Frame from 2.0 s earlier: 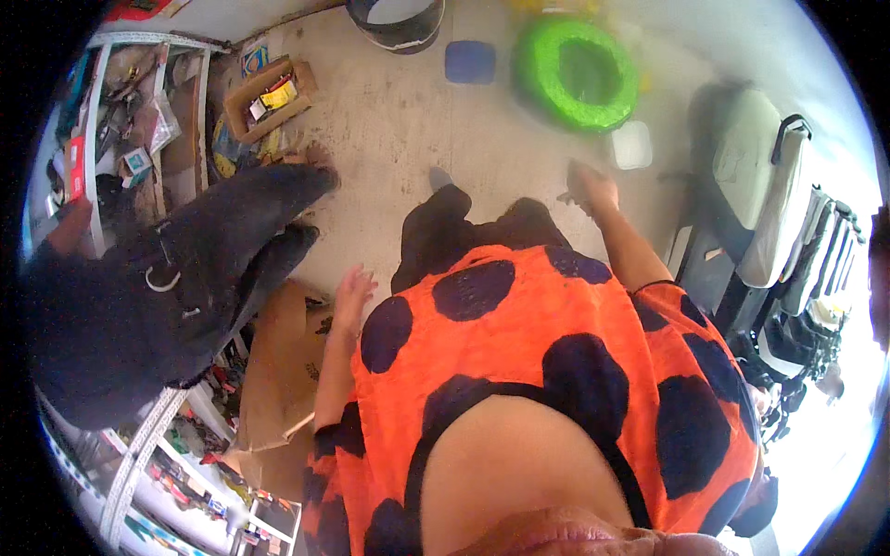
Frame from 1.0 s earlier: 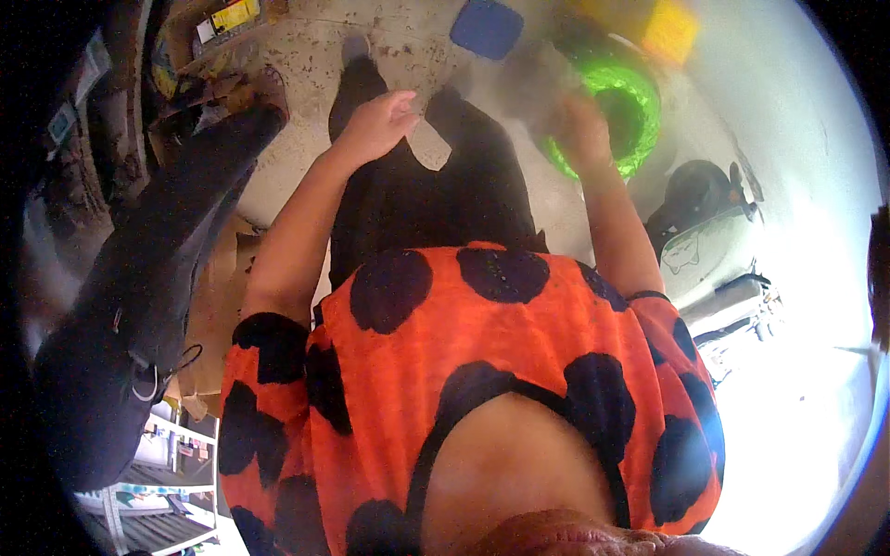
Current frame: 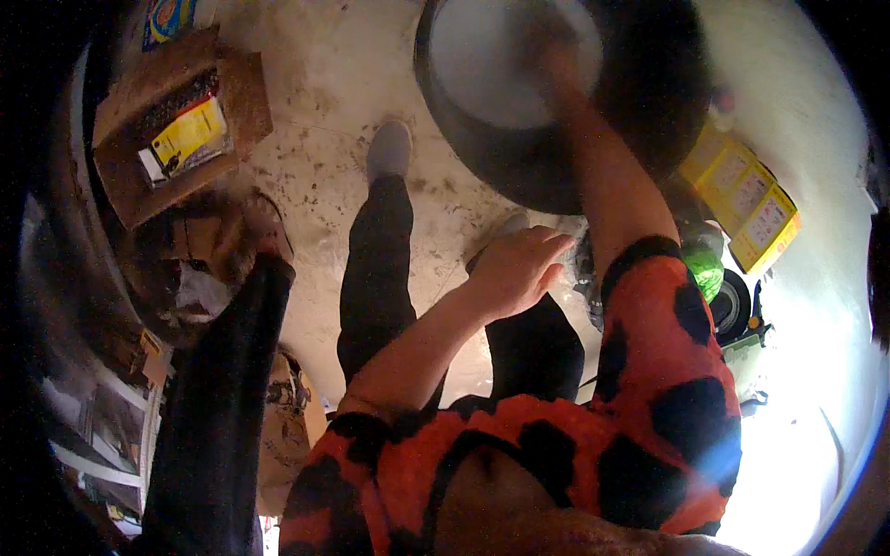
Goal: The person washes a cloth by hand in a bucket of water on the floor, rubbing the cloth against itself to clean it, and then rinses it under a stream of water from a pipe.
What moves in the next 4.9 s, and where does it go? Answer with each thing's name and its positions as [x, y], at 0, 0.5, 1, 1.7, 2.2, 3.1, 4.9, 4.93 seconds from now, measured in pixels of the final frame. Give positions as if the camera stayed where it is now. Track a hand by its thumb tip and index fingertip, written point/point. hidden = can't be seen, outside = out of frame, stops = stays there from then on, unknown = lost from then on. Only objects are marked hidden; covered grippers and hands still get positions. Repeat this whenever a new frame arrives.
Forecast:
grey-brown cloth: [531, 39] [510, 48] [543, 43] [517, 45] [630, 130] [595, 122] [625, 128] [628, 124]
left hand: [555, 272]/[564, 242] [552, 270]/[559, 234] [561, 284]/[572, 239] [576, 296]/[589, 242] [509, 84]/[514, 68] [549, 90]/[566, 95] [588, 171]/[580, 153] [589, 172]/[577, 156]
right hand: [518, 46]/[534, 38] [528, 57]/[534, 43] [582, 38]/[574, 24] [515, 51]/[513, 30] [661, 139]/[641, 105] [622, 94]/[622, 74] [679, 112]/[655, 80] [676, 109]/[654, 78]

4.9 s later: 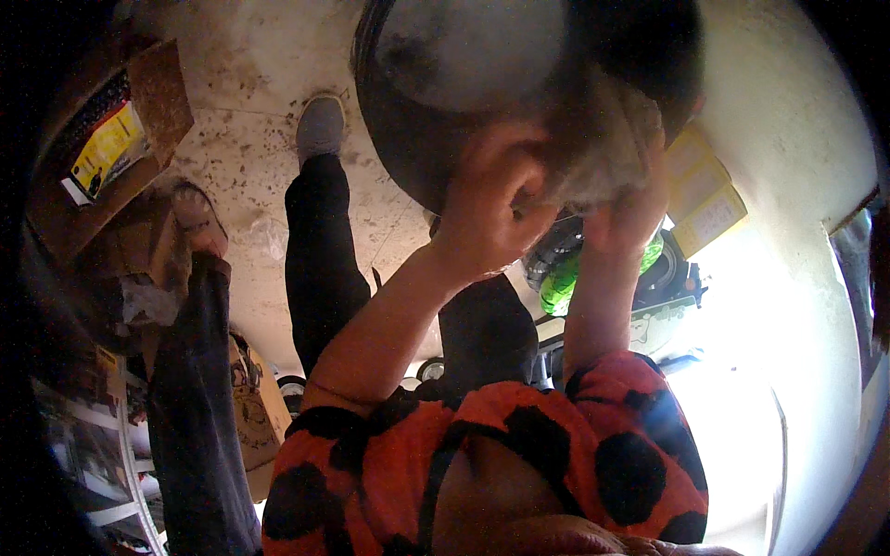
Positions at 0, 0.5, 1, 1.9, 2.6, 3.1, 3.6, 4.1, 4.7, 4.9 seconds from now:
grey-brown cloth: [595, 146] [588, 159] [508, 90] [505, 105] [514, 73] [505, 15] [537, 147] [532, 105] [507, 55] [489, 47]
dark brown cloth: hidden [631, 118] [625, 104] [672, 76] [658, 78] stops
left hand: [545, 194]/[535, 180] [549, 198]/[548, 180] [507, 156]/[509, 140] [513, 165]/[515, 143] [514, 178]/[467, 94] [517, 155]/[469, 89] [473, 81]/[483, 72] [519, 58]/[531, 61] [512, 1]/outside outside
right hand: [652, 135]/[633, 94] [649, 135]/[621, 93] [658, 143]/[664, 132] [686, 130]/[708, 118] [557, 76]/[555, 52] [494, 12]/outside [565, 198]/[594, 154] [536, 55]/[550, 52] [524, 19]/[534, 12] [503, 4]/outside

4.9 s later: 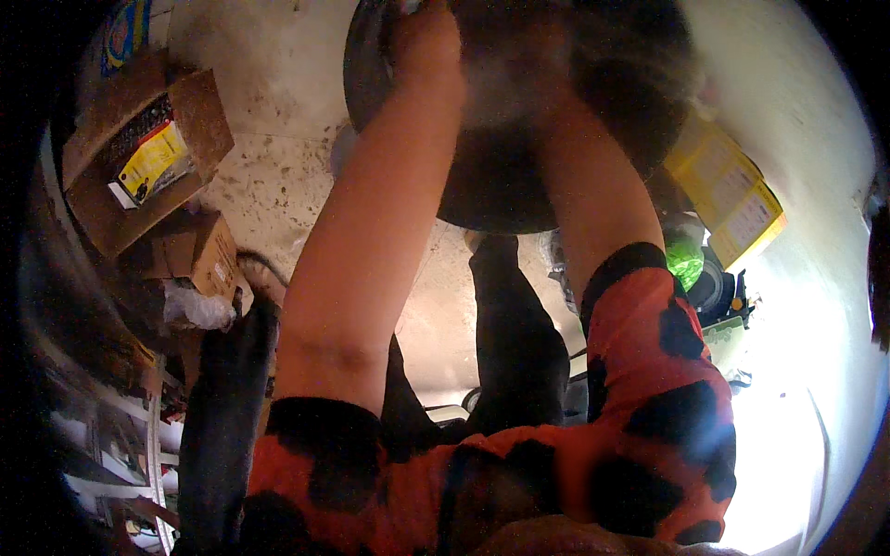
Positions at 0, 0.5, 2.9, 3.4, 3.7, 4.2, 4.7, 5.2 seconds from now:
grey-brown cloth: [494, 63] [495, 83] hidden [483, 59] [480, 77] [491, 95] [511, 181] [493, 126]
left hand: outside/[412, 13] [441, 4]/[463, 15] [547, 44]/[514, 6] [495, 225]/[448, 157] [531, 214]/[515, 158] [483, 156]/[464, 112] [475, 123]/[516, 129] [477, 113]/[524, 94]
right hand: [507, 22]/[513, 15] [480, 117]/[484, 97] unknown

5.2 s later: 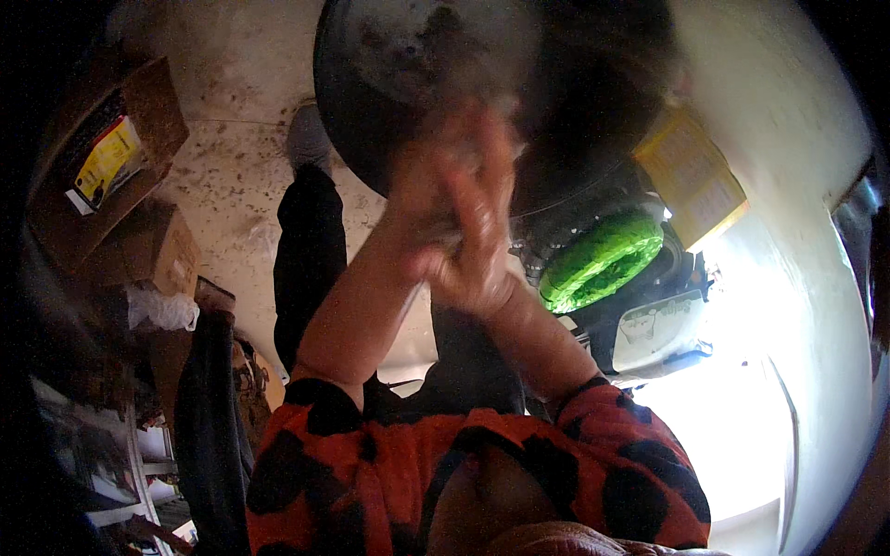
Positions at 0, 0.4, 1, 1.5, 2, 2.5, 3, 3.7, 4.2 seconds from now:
grey-brown cloth: [473, 118] [488, 135] [485, 131] [518, 134] [491, 135] [503, 157] [531, 169] [563, 154] [502, 63]
left hand: [456, 103]/[505, 84] [449, 108]/[502, 105] [512, 134]/[516, 103] [498, 124]/[494, 97] [414, 114]/[449, 71] [499, 205]/[498, 103] [506, 168]/[447, 84] [477, 162]/[452, 111] [400, 136]/[331, 75]
right hand: [427, 225]/[451, 143] [484, 170]/[498, 112] [481, 140]/[489, 106] [583, 116]/[589, 54] [515, 209]/[536, 191] [519, 230]/[536, 221] [571, 231]/[571, 161] [572, 216]/[653, 146] [560, 73]/[605, 24]

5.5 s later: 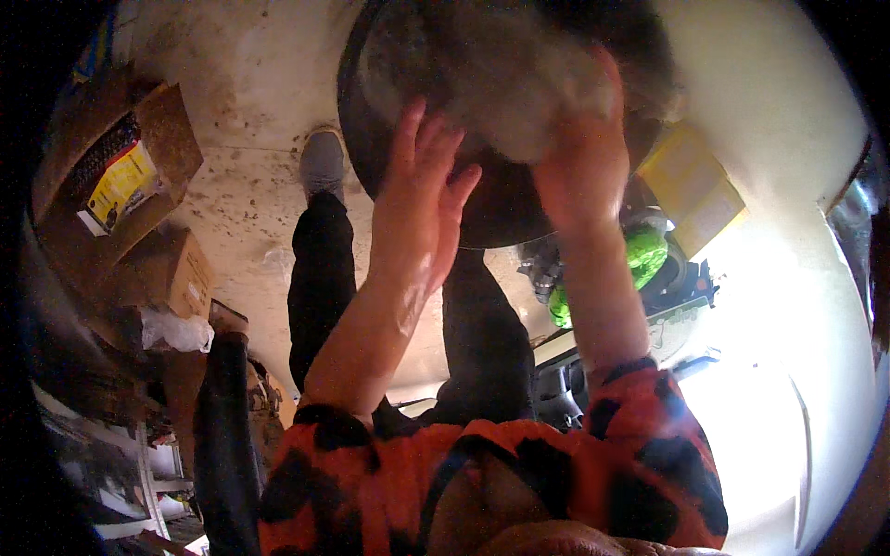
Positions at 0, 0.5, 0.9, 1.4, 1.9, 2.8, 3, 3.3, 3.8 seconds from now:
grey-brown cloth: [515, 81] [490, 199] [470, 178] [473, 74] [485, 172] [505, 142] [450, 111] [471, 58] [455, 19]
left hand: [441, 138]/[420, 103] [463, 123]/[513, 135] [448, 129]/[478, 120] [430, 105]/[412, 81] [430, 112]/[454, 101] [476, 49]/[505, 49] [443, 42]/[508, 50] [465, 29]/[496, 49] outside/[412, 3]
right hand: [578, 96]/[590, 48] [452, 283]/[448, 259] [451, 227]/[464, 201] [478, 56]/[483, 46] [522, 191]/[533, 165] [506, 64]/[521, 63] [436, 129]/[461, 101] [451, 82]/[481, 70] [447, 31]/[450, 21]

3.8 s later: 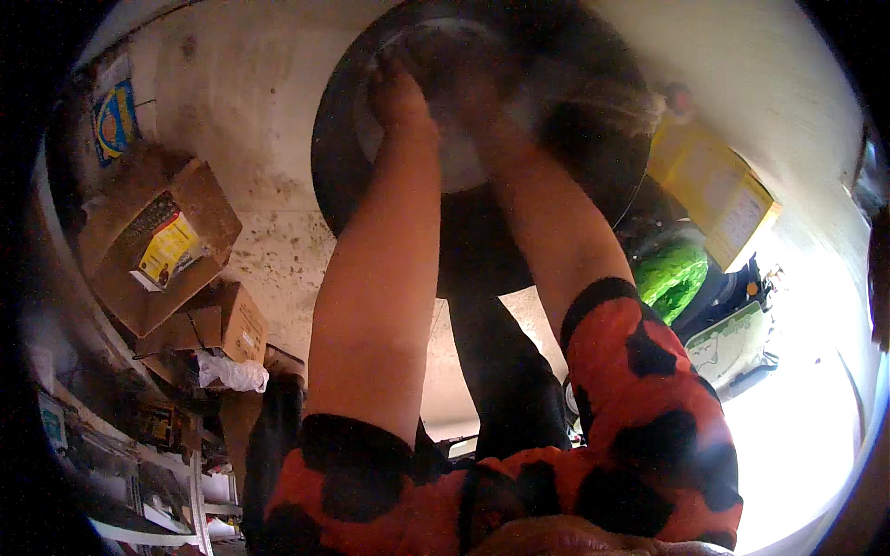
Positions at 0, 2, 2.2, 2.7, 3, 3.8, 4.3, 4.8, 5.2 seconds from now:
grey-brown cloth: [438, 69] [395, 123] [445, 94] [399, 108] [447, 82] [445, 104] [383, 97] [441, 100] hidden
left hand: [388, 54]/[395, 63] [387, 62]/[410, 56] [424, 54]/[438, 54] [393, 60]/[408, 56] [430, 47]/[434, 47] [434, 75]/[425, 76] [359, 77]/[394, 74] [452, 57]/[464, 53] [447, 65]/[454, 57]
right hand: [434, 83]/[436, 72] [393, 129]/[396, 110] [444, 80]/[450, 75] [376, 142]/[393, 124] [451, 84]/[461, 74] [459, 90]/[463, 80] [387, 131]/[384, 115] [449, 83]/[456, 76] [396, 147]/[399, 129]

